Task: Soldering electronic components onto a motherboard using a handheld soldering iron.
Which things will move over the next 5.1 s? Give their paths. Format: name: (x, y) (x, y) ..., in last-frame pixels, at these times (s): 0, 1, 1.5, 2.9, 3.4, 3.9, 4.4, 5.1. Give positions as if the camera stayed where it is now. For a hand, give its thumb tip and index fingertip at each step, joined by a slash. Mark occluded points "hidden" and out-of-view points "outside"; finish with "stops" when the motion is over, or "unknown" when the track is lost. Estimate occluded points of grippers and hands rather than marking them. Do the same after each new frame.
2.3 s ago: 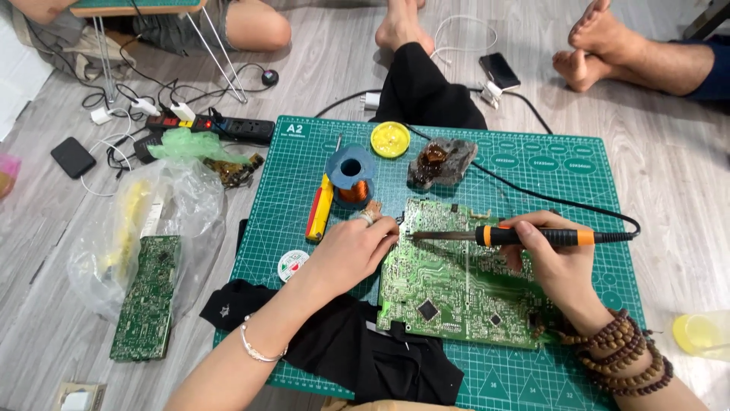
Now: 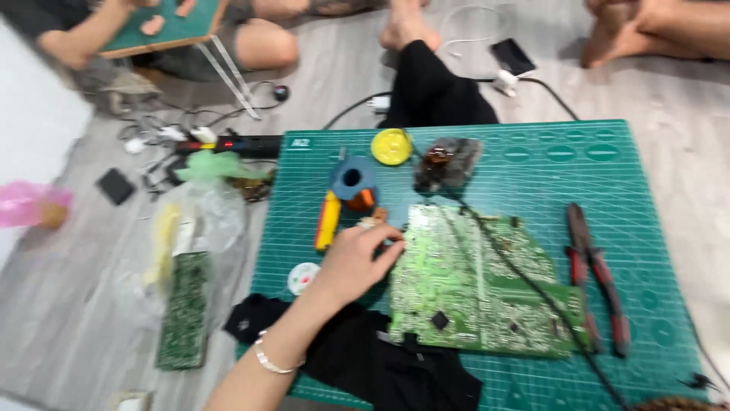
black and orange soldering iron: hidden (692, 5) (588, 195) (516, 229) stops

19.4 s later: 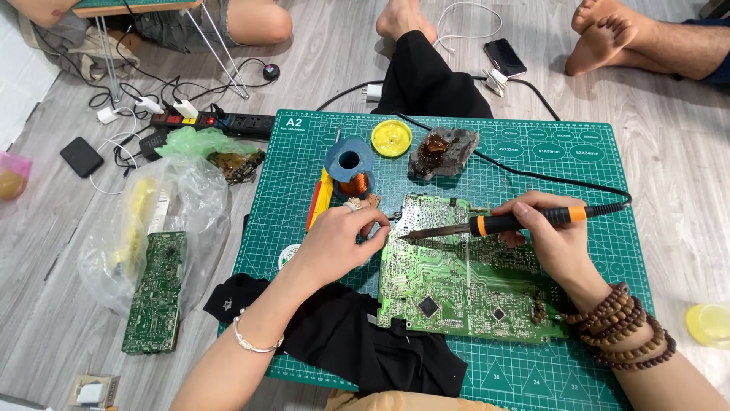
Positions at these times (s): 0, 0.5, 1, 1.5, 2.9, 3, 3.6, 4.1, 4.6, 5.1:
black and orange soldering iron: (498, 223) (499, 223) (499, 223) (500, 222) (498, 219) (498, 219) (497, 217) (497, 215) (499, 212) (507, 202)
right hand: (516, 204)/(498, 214) (515, 204)/(497, 215) (516, 204)/(498, 215) (517, 203)/(498, 213) (516, 199)/(496, 211) (515, 199)/(496, 210) (515, 198)/(496, 209) (515, 198)/(497, 212) (519, 190)/(500, 199) (530, 184)/(510, 192)

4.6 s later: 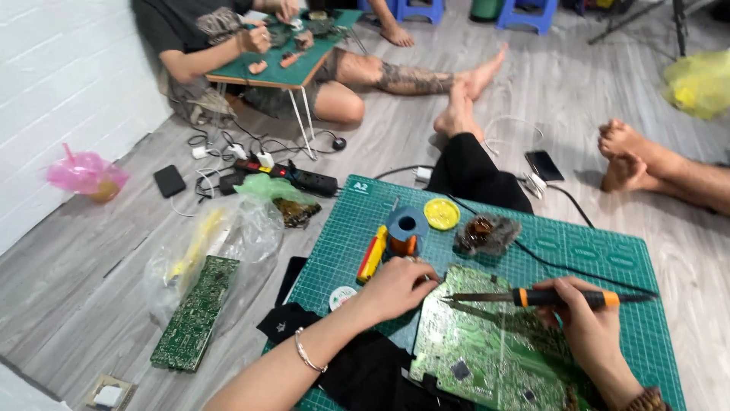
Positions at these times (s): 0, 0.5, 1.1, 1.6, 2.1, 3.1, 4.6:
black and orange soldering iron: (538, 298) (546, 290) (547, 291) (551, 290) (561, 285) (561, 294) (565, 302)
right hand: (560, 281)/(540, 286) (570, 277)/(550, 281) (570, 274)/(549, 279) (575, 275)/(554, 278) (587, 273)/(563, 277) (588, 277)/(566, 287) (594, 282)/(578, 286)

